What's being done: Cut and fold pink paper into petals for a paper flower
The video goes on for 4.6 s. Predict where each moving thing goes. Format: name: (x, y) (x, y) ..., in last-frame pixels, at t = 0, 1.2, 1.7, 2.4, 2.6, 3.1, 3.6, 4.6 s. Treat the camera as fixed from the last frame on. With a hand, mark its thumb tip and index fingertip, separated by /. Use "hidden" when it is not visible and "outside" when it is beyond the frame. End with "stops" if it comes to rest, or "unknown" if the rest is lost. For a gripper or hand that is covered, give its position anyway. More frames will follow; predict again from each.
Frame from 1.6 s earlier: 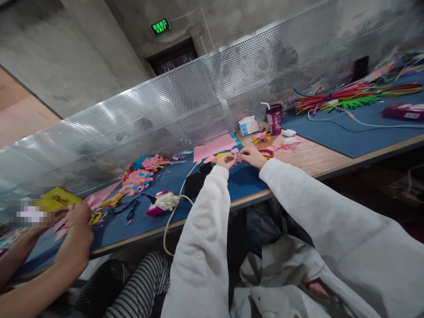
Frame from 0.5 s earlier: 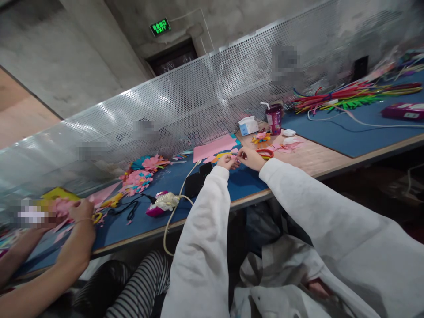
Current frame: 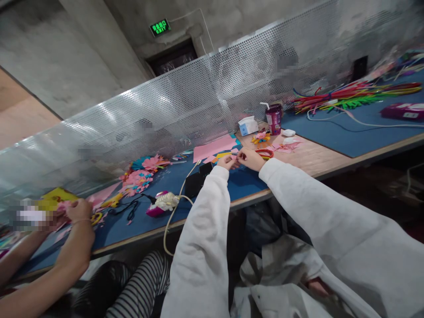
right hand: (238, 159)/(239, 158) (235, 157)/(235, 158) (231, 161)/(232, 161) (234, 160)/(233, 161) (233, 158)/(232, 160) (230, 159)/(229, 159) stops

